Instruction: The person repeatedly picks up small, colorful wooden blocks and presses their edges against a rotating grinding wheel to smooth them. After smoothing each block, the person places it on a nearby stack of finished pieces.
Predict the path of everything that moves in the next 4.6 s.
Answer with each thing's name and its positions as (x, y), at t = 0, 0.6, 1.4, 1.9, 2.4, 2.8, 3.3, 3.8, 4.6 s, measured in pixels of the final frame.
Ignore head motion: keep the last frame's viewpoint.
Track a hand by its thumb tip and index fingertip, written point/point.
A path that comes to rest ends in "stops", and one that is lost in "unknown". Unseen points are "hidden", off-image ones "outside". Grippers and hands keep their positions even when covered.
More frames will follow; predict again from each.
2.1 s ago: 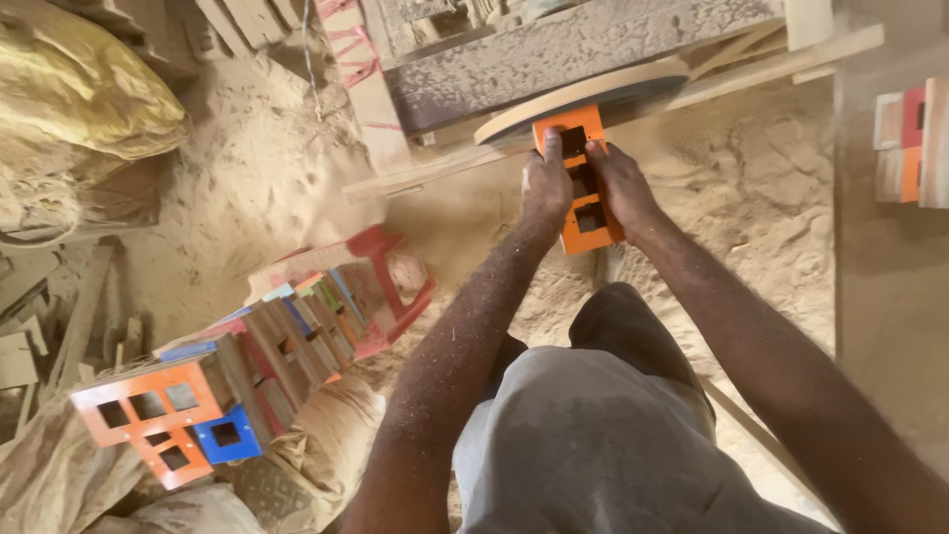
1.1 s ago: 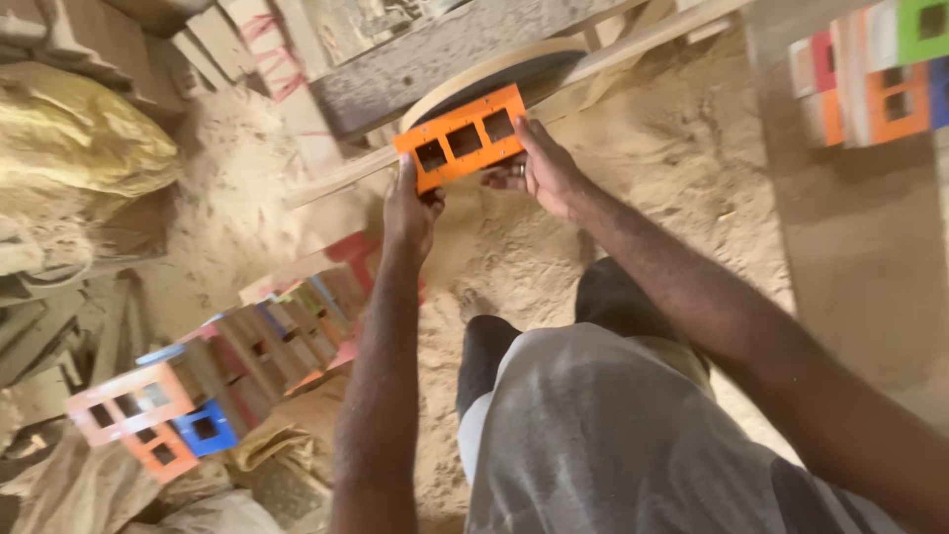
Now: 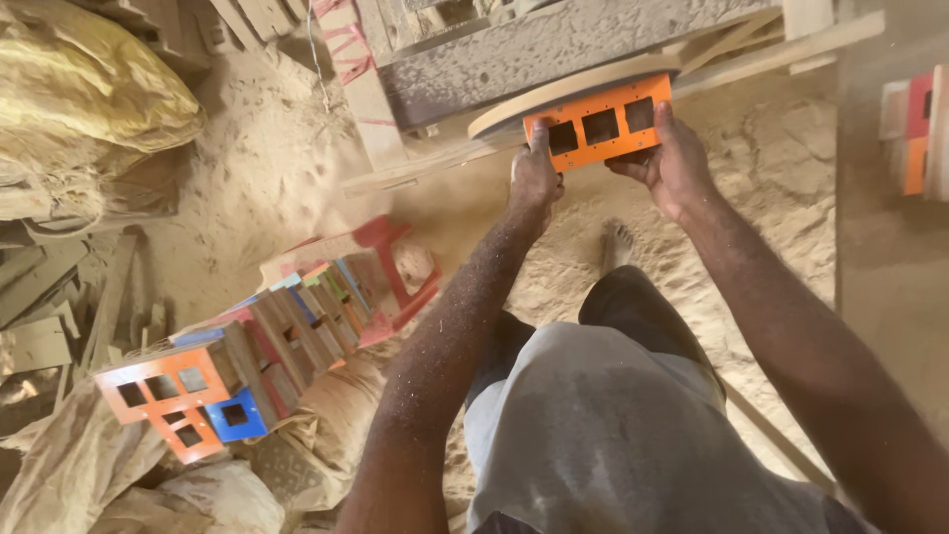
orange three-hole block with brown wooden back: (599, 126) (616, 203) (560, 171) (652, 188) (531, 146) (482, 153) (532, 138) (602, 120) (560, 164)
left hand: (539, 118)/(552, 148) (602, 165)/(594, 172) (527, 118)/(545, 147) (680, 144)/(655, 133) (469, 155)/(492, 157) (422, 146)/(452, 161) (470, 133)/(493, 154) (547, 103)/(563, 137) (518, 207)/(495, 176)
right hand: (664, 103)/(628, 105) (642, 179)/(627, 175) (574, 131)/(558, 142) (690, 149)/(692, 125) (602, 131)/(571, 128) (534, 127)/(511, 139) (591, 117)/(565, 124) (674, 92)/(638, 97) (632, 138)/(621, 137)

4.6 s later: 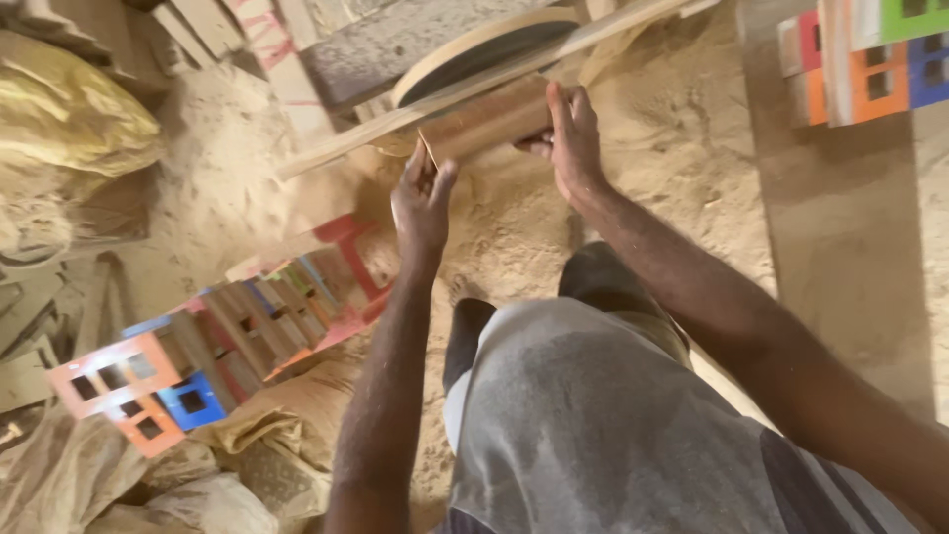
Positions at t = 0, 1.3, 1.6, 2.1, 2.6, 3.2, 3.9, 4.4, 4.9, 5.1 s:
orange three-hole block with brown wooden back: (488, 123) (743, 57) (741, 180) (935, 95) (921, 68) hidden hidden hidden (920, 69) (920, 69)
orange three-hole block with white back: (113, 375) (113, 375) (113, 375) (113, 375) (113, 375) (113, 375) (134, 357) (428, 239) (525, 143) (473, 149)
left hand: (450, 167)/(428, 141) (629, 182)/(634, 152) (487, 281)/(473, 250) (425, 326)/(411, 314) (466, 301)/(450, 284) (335, 327)/(312, 311) (202, 329)/(134, 320) (395, 270)/(367, 240) (489, 113)/(495, 117) (432, 114)/(459, 111)
right hand: (551, 89)/(546, 94) (821, 31)/(756, 13) (804, 153)/(720, 124) (898, 123)/outside (898, 110)/(918, 12) (618, 255)/(610, 222) (616, 310)/(628, 288) (465, 263)/(465, 213) (539, 114)/(527, 123) (482, 116)/(472, 122)

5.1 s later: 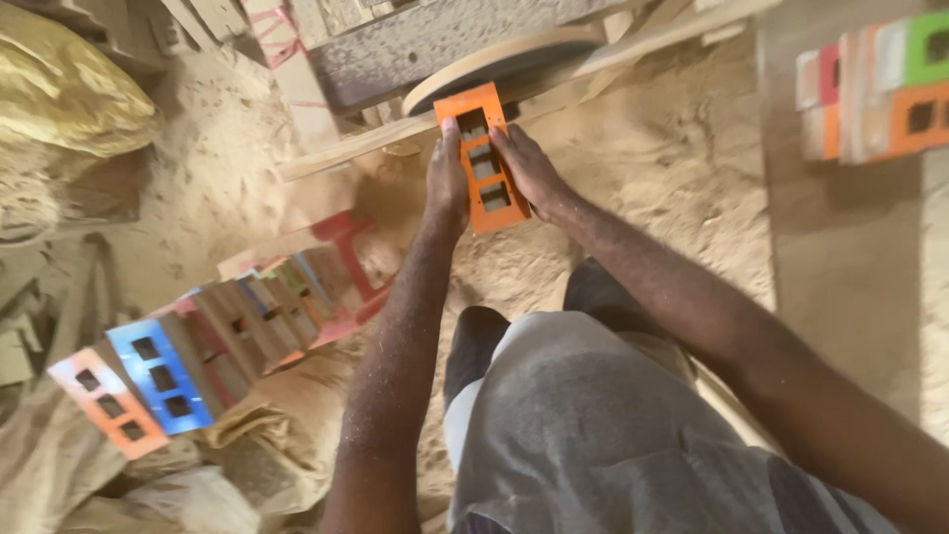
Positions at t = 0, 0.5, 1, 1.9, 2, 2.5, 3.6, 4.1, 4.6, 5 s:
orange three-hole block with white back: (483, 159) (476, 160) (527, 149) (473, 129) (439, 127) (453, 125) (603, 153) (408, 138) (507, 113) (605, 104)
left hand: (444, 121)/(471, 119) (434, 114)/(454, 134) (493, 98)/(494, 124) (412, 144)/(436, 148) (378, 133)/(414, 150) (391, 124)/(421, 143) (533, 163)/(541, 144) (345, 144)/(379, 155) (446, 111)/(471, 140) (555, 88)/(547, 92)
right hand: (497, 127)/(484, 132) (480, 127)/(477, 131) (535, 107)/(520, 121) (540, 112)/(518, 112) (501, 107)/(481, 108) (505, 98)/(488, 104) (678, 146)/(653, 122) (457, 111)/(448, 111) (563, 88)/(539, 93) (645, 82)/(689, 37)

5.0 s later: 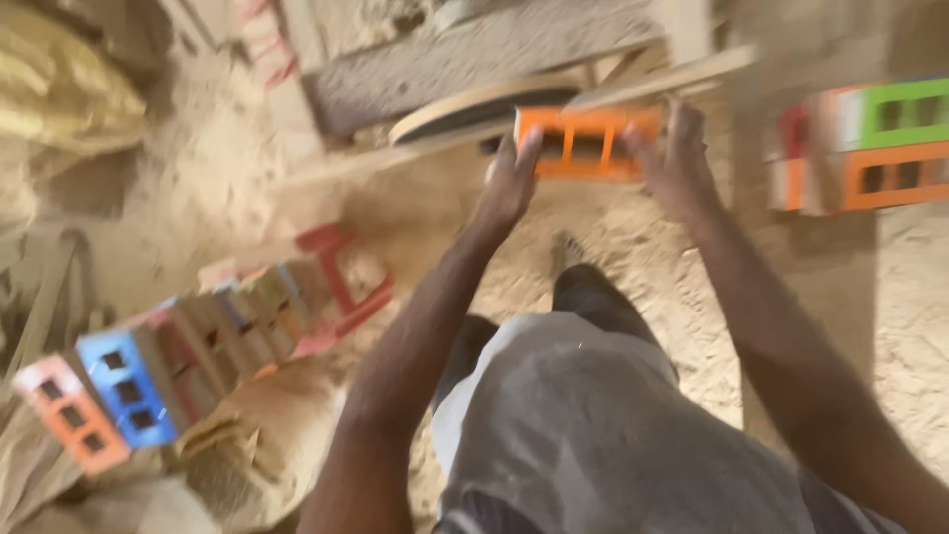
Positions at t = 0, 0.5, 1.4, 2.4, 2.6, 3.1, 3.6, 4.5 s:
orange three-hole block with white back: (587, 144) (471, 184) (511, 179) (413, 159) (435, 156) (498, 144) (596, 143) (434, 156)
left hand: (539, 127)/(533, 128) (432, 148)/(461, 142) (480, 127)/(491, 152) (351, 156)/(384, 170) (374, 150)/(407, 168) (439, 135)/(459, 162) (533, 146)/(550, 140) (375, 155)/(407, 168)
right hand: (625, 126)/(668, 88) (482, 154)/(469, 162) (525, 142)/(508, 151) (462, 140)/(451, 136) (478, 138)/(467, 139) (554, 123)/(529, 127) (673, 132)/(642, 117) (476, 136)/(466, 135)

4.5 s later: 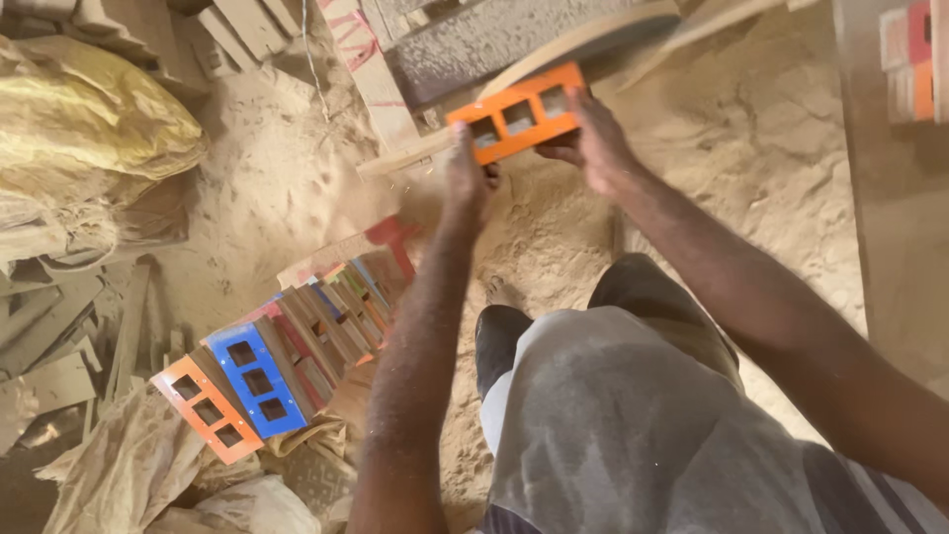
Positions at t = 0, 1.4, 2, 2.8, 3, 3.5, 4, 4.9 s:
orange three-hole block with white back: (517, 116) (527, 87) (611, 53) (855, 166) (885, 144) hidden hidden outside
left hand: (457, 123)/(485, 136) (470, 116)/(478, 120) (553, 82)/(556, 93) (590, 281)/(585, 261) (491, 340)/(477, 316) (503, 310)/(485, 299) (528, 322)/(512, 310) (520, 292)/(494, 274)
right hand: (569, 83)/(548, 90) (575, 70)/(583, 54) (678, 13)/(687, 8) (945, 156)/(852, 122) (908, 169)/(918, 109) unknown

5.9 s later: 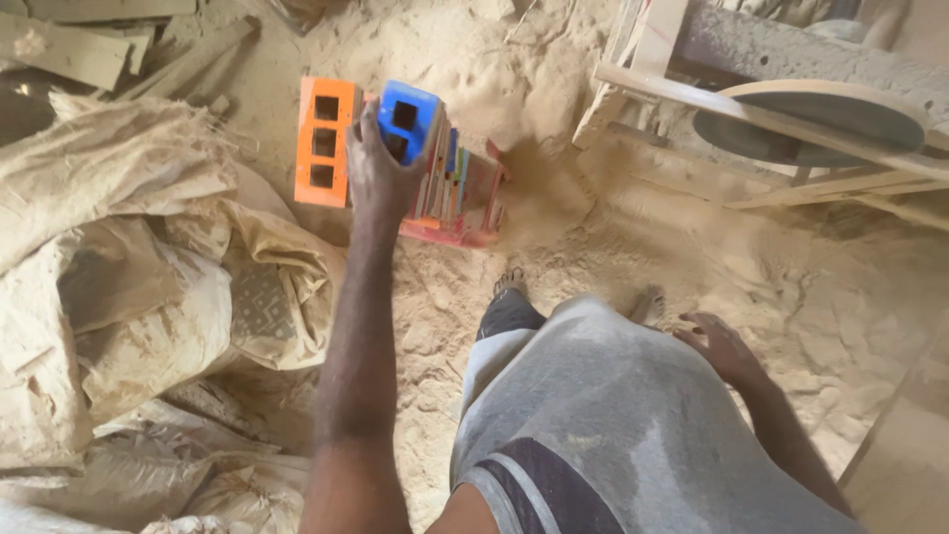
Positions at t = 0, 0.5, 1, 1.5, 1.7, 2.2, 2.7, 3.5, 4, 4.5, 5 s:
blue three-hole wooden block: (400, 139) (725, 220) (792, 160) (733, 136) (741, 142) (789, 160) (890, 230) (726, 136) (853, 179) (755, 190) (734, 181)
left hand: (425, 161)/(370, 102) (693, 217)/(659, 192) (735, 129)/(736, 157) (685, 104)/(686, 137) (696, 108)/(692, 149) (745, 125)/(732, 161) (826, 199)/(819, 193) (671, 107)/(673, 139) (808, 154)/(786, 186) (741, 149)/(743, 163) (735, 126)/(723, 160)
right hand: (672, 328)/(684, 310) (752, 265)/(761, 237) (852, 180)/(810, 173) (794, 144)/(753, 146) (806, 149)/(764, 152) (860, 168)/(809, 168) outside/(929, 228) (794, 142)/(746, 145) (902, 199)/(883, 195) (783, 178)/(758, 185) (771, 155)/(742, 162)

